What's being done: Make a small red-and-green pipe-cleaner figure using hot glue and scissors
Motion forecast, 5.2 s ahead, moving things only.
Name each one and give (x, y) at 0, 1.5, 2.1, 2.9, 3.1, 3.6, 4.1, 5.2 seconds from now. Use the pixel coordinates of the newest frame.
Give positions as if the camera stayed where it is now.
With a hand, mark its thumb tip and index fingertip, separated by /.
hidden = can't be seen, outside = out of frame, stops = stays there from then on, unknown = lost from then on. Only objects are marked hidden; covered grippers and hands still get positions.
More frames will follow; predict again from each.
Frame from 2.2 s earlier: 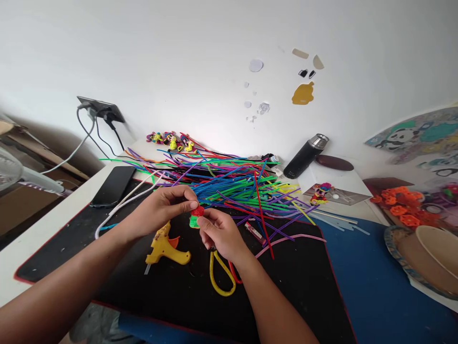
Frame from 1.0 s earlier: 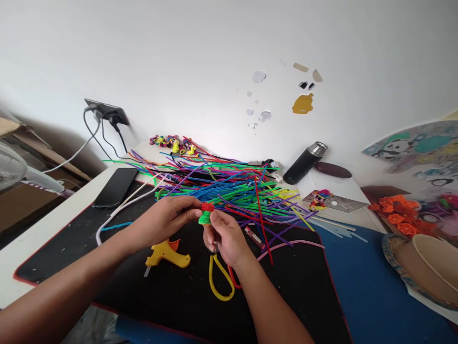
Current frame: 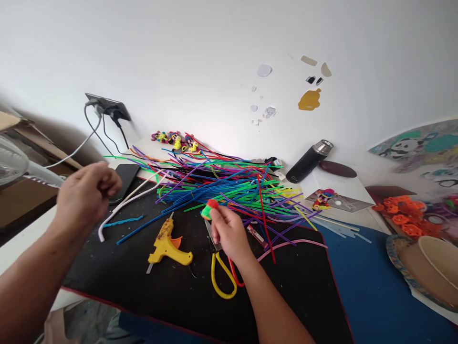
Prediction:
red-and-green pipe-cleaner figure: (210, 209) (193, 221) (188, 213) (192, 206) (196, 212) (196, 219) (198, 220) (202, 223)
left hand: (113, 159)/(96, 182) (193, 228)/(199, 218) (190, 221)/(193, 209) (193, 217)/(194, 197) (195, 223)/(196, 205) (193, 225)/(198, 209) unknown
right hand: (210, 207)/(209, 222) (215, 204)/(209, 214) (215, 207)/(208, 214) (210, 209)/(206, 216) (203, 214)/(203, 211) (205, 214)/(203, 224) (262, 194)/(263, 209) (230, 200)/(224, 209)

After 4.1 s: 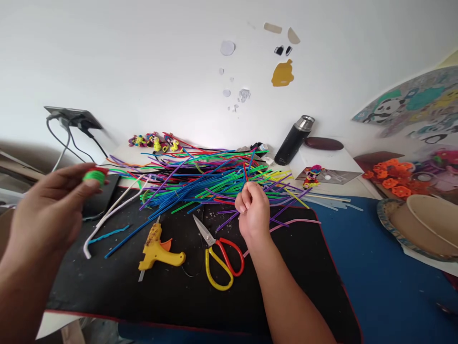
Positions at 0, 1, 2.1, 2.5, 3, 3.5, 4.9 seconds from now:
right hand: (244, 181)/(248, 196) (211, 193)/(207, 203) (196, 205)/(182, 195) (213, 194)/(185, 202) (207, 199)/(182, 203) (210, 190)/(195, 201) (222, 185)/(212, 195)

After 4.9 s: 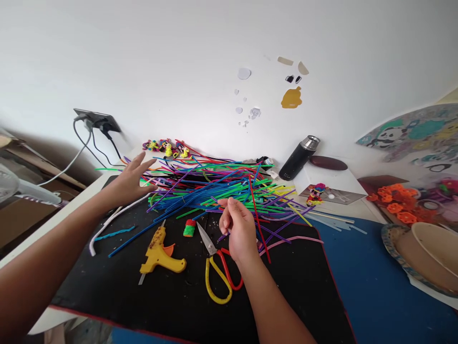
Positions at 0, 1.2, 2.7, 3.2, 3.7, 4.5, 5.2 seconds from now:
pile of multicolored pipe cleaners: (210, 186) (211, 184) (218, 178) (217, 180) (217, 179) (215, 174) (214, 175)
left hand: (162, 179)/(156, 163) (179, 175)/(176, 179) (195, 158)/(195, 158) (196, 176)/(204, 168) (209, 202)/(219, 197) (224, 174)/(225, 174) (242, 198)/(249, 199)
right hand: (229, 195)/(218, 204) (226, 196)/(217, 207) (218, 198)/(210, 209) (220, 198)/(210, 210) (242, 190)/(231, 200) (226, 196)/(215, 209) (205, 207)/(196, 218)

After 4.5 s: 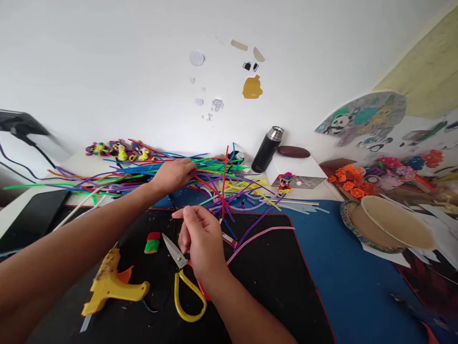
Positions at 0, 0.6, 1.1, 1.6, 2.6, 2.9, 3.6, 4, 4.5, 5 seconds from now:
left hand: (193, 175)/(195, 175) (215, 199)/(223, 199) (218, 189)/(220, 191) (181, 195)/(183, 191) (151, 254)/(163, 236) (154, 250)/(164, 239) (152, 246)/(162, 237) (154, 248)/(163, 229) (156, 246)/(157, 234) (157, 243)/(155, 232)
right hand: (184, 203)/(175, 219) (161, 219)/(153, 234) (157, 225)/(148, 237) unknown

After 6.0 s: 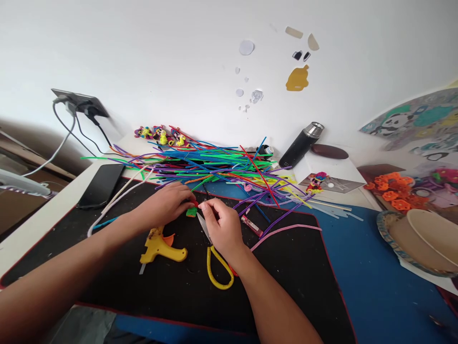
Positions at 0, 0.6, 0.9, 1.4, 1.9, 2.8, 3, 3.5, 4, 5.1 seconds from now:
red-and-green pipe-cleaner figure: (192, 209) (191, 210) (191, 210) (190, 209) (196, 199) (203, 205) (203, 206) (199, 207) (202, 207) hidden
left hand: (194, 202)/(195, 205) (192, 202)/(191, 207) (192, 202)/(193, 206) (188, 215)/(197, 206) (196, 205)/(203, 191) (202, 211)/(212, 192) (200, 211)/(210, 195) (198, 212)/(208, 197) (202, 210)/(211, 198) (221, 202)/(220, 202)
right hand: (204, 203)/(199, 211) (202, 205)/(197, 212) (202, 205)/(197, 212) (201, 205)/(196, 212) (202, 200)/(201, 208) (197, 204)/(200, 212) (196, 205)/(200, 213) (193, 207)/(196, 214) (193, 207)/(197, 212) (221, 188)/(214, 196)

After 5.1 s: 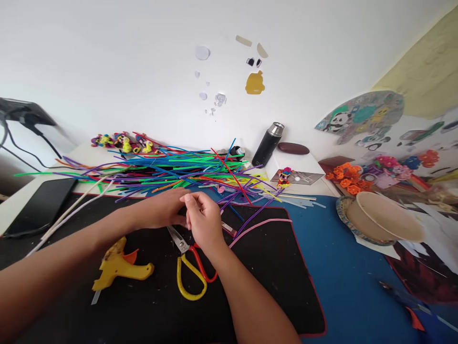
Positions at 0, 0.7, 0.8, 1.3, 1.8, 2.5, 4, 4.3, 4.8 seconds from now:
black pipe cleaner: hidden hidden hidden hidden (214, 117) (161, 174) (167, 171) (171, 173) (162, 176)
left hand: (192, 207)/(191, 207) (230, 169)/(229, 172) (231, 169)/(230, 172) (234, 166)/(232, 169) (202, 92)/(205, 95) (142, 134)/(148, 137) (142, 142)/(141, 149) (145, 147)/(143, 152) (130, 144)/(126, 148)
right hand: (184, 192)/(180, 202) (182, 197)/(173, 202) (179, 200)/(170, 205) (169, 205)/(163, 208) (183, 197)/(175, 205) (185, 193)/(183, 201) (189, 190)/(186, 199) (198, 186)/(193, 197) (196, 187)/(193, 200)

